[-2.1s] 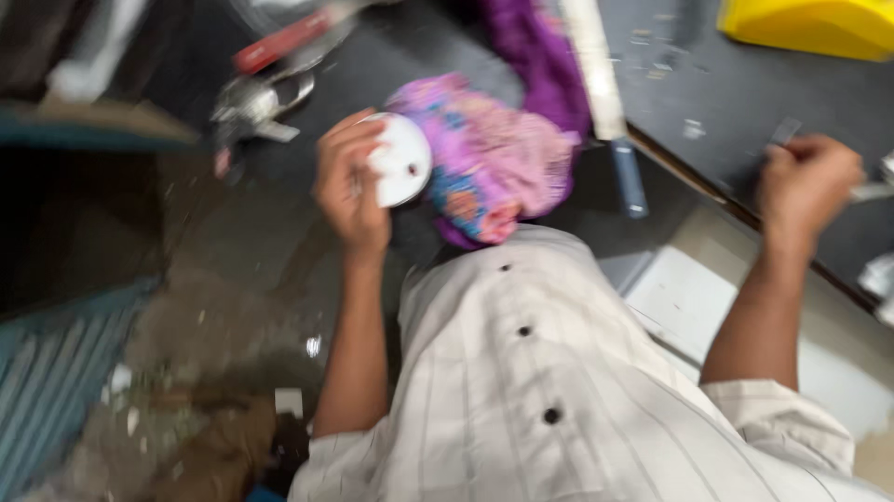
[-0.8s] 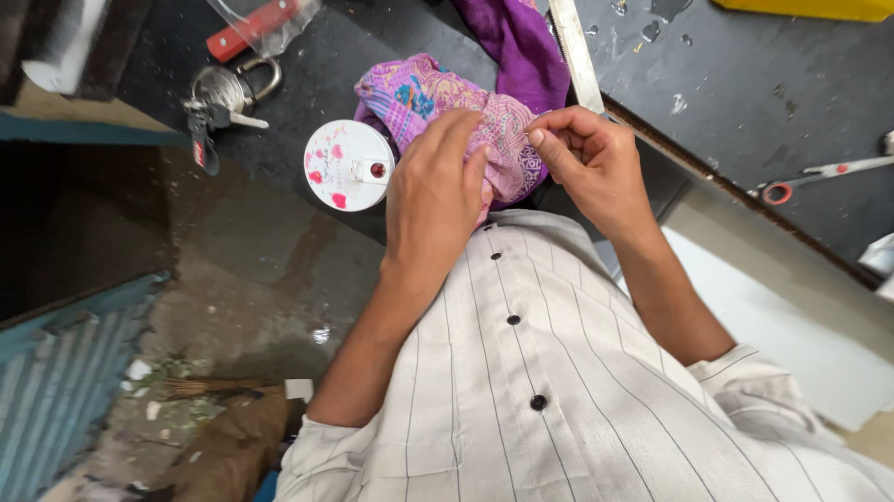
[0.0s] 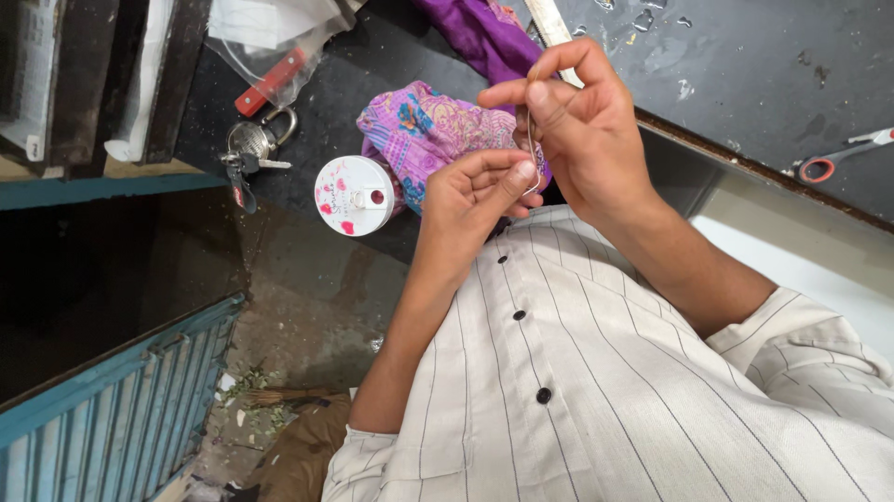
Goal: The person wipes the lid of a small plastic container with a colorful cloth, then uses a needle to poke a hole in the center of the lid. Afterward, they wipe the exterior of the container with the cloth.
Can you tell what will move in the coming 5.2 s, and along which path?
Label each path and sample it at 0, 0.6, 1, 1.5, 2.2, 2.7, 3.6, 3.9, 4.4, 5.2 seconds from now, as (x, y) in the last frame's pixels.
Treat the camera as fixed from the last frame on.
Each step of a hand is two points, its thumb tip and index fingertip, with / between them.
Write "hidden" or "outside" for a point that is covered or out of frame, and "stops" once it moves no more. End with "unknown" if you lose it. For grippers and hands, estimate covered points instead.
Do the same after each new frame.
thin wire-like needle: (532, 146) (470, 173) (464, 185) (445, 177) (432, 191) (425, 207) (427, 209) (432, 207) stops
left hand: (524, 170)/(532, 158) (453, 168)/(468, 152) (448, 176)/(467, 164) (436, 183)/(437, 172) (430, 202)/(410, 196) (418, 222)/(418, 218) (420, 221)/(421, 220) (425, 220)/(428, 217) (436, 220)/(437, 218) (438, 232)/(448, 229)
right hand: (537, 91)/(542, 78) (473, 182)/(470, 165) (468, 205)/(461, 189) (449, 173)/(441, 150) (443, 182)/(438, 176) (432, 190)/(425, 184) (431, 194)/(427, 188) (433, 191)/(430, 185) (430, 199)/(435, 193) (432, 204)/(422, 205)

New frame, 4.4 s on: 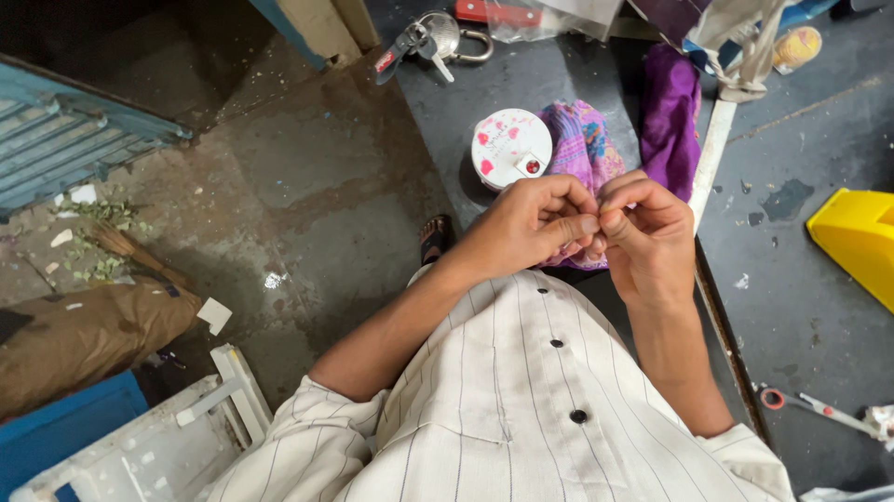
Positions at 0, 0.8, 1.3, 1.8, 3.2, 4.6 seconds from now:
thin wire-like needle: (598, 220) (612, 222) (631, 233) (686, 256) (708, 285) (713, 254)
left hand: (594, 226)/(592, 226) (597, 236)/(599, 241) (614, 233)/(624, 240) (659, 247)/(662, 257) (685, 275)/(681, 283) (726, 243)/(727, 222)
right hand: (606, 209)/(611, 209) (626, 215)/(614, 208) (654, 227)/(645, 223) (724, 260)/(716, 252) (748, 282)/(746, 282) (761, 250)/(757, 240)

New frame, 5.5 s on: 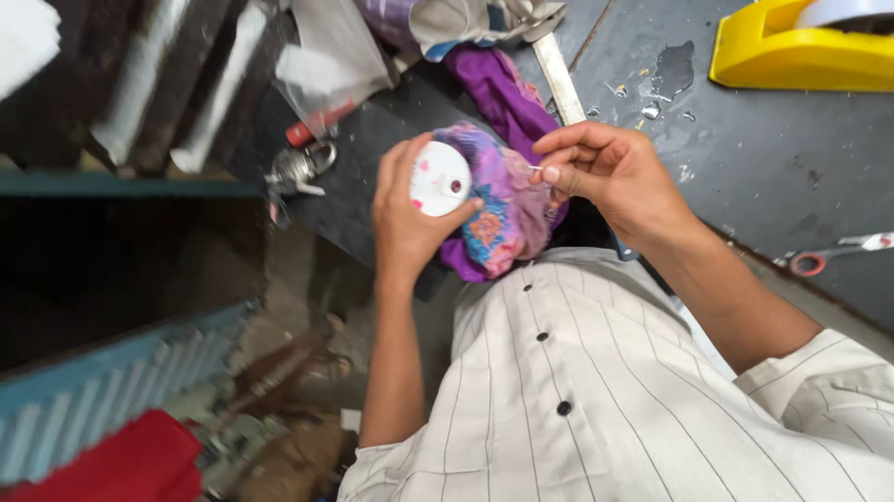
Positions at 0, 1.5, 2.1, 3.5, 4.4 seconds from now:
small plastic container with white heart-printed lid: (434, 179) (645, 137) (758, 131) (788, 92) (788, 92)
pink and purple patterned cloth: (503, 202) outside (864, 175) (772, 156) (805, 155)
thin wire-like needle: (538, 169) hidden (806, 219) (733, 275) (846, 237)
left hand: (476, 202)/(424, 136) (617, 198)/(609, 91) (693, 216)/(720, 115) (746, 227)/(743, 222) (746, 212)/(755, 201)
right hand: (548, 169)/(537, 146) outside (757, 210)/(770, 209) (735, 286)/(732, 280) (838, 241)/(847, 234)

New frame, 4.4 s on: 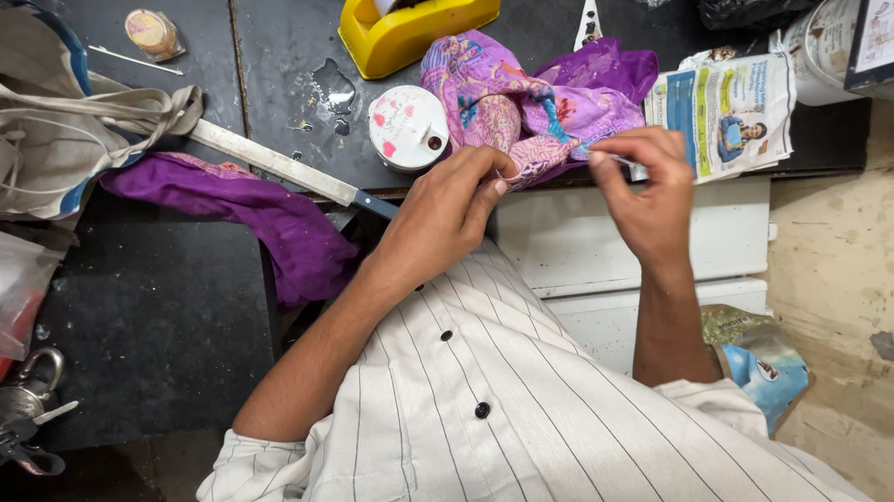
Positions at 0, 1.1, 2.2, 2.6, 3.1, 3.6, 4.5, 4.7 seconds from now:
small plastic container with white heart-printed lid: (408, 127) (408, 127) (408, 127) (521, 101) stops
pink and purple patterned cloth: (528, 109) (522, 113) (536, 96) (555, 99) stops
thin wire-like needle: (601, 156) hidden (511, 158) (491, 120) (484, 122) stops
left hand: (504, 183)/(507, 170) (522, 171)/(514, 159) (511, 144)/(509, 133) (471, 115)/(481, 87) (469, 122)/(484, 98) stops
right hand: (597, 161)/(600, 154) (533, 180)/(523, 159) (521, 148)/(518, 134) (498, 127)/(502, 114) (492, 131)/(495, 119) (491, 127)/(498, 117) (485, 130)/(492, 119) (487, 136)/(492, 125)

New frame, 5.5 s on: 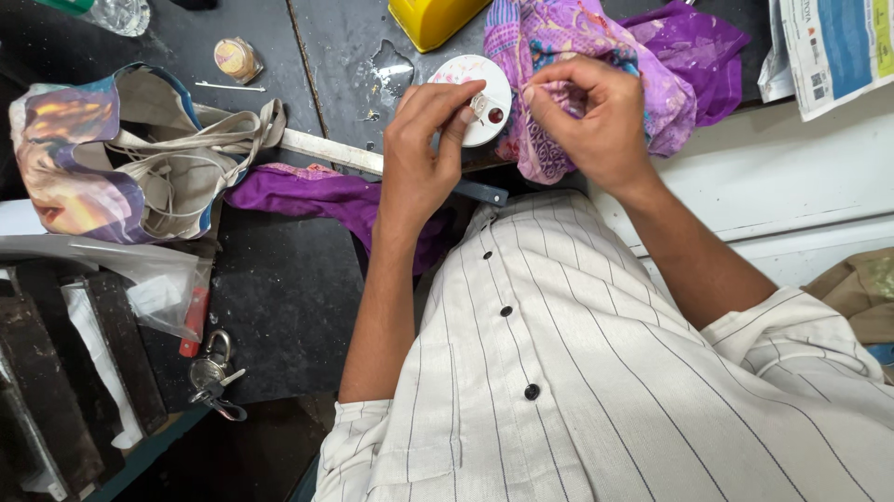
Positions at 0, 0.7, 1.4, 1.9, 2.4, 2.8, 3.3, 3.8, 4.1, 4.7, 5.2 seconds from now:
small plastic container with white heart-printed lid: (468, 100) (469, 106) (453, 127) (446, 133) (459, 118) (438, 134) (438, 136) (443, 141) (437, 148) (432, 148) (432, 155)
thin wire-like needle: (528, 89) (499, 114) (470, 119) (458, 123) (457, 128) (456, 132) (446, 144) (447, 158) (438, 149) (443, 133) (443, 143)
left hand: (470, 110)/(481, 82) (461, 113)/(467, 85) (449, 132)/(444, 113) (442, 138)/(437, 121) (440, 129)/(437, 118) (435, 143)/(424, 126) (435, 143)/(427, 126) (438, 149)/(433, 136) (442, 153)/(431, 142) (438, 154)/(425, 146) (437, 162)/(426, 152)
right hand: (531, 95)/(533, 85) (504, 113)/(505, 103) (482, 120)/(477, 114) (471, 123)/(465, 118) (465, 136)/(458, 134) (462, 127)/(458, 126) (452, 139)/(446, 137) (457, 151)/(447, 150) (445, 142)/(435, 141) (452, 125)/(445, 123) (445, 139)/(438, 130)

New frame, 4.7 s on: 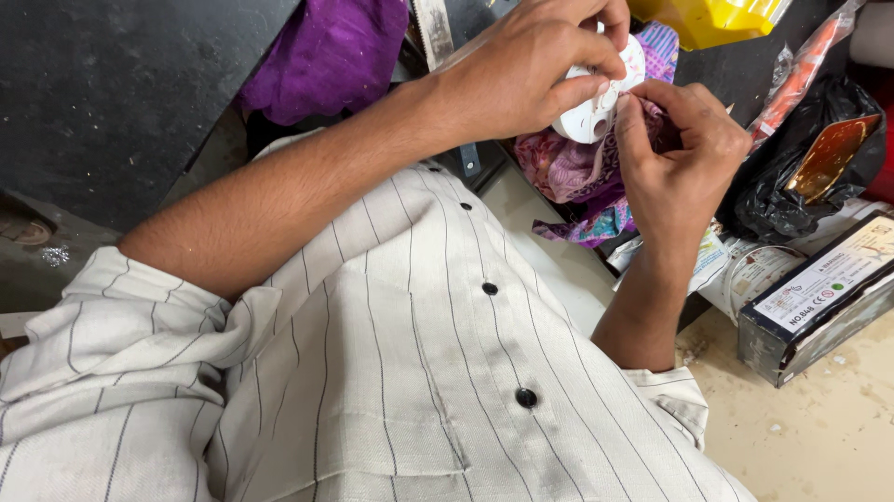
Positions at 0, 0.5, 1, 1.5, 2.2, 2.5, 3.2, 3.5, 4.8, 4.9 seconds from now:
right hand: (633, 108)/(635, 98) (625, 106)/(635, 95) (625, 115)/(635, 111) (624, 109)/(636, 95) (619, 124)/(617, 108) (624, 120)/(627, 109) (625, 116)/(624, 104) (631, 103)/(633, 94) (624, 110)/(626, 96) (626, 111)/(630, 99)

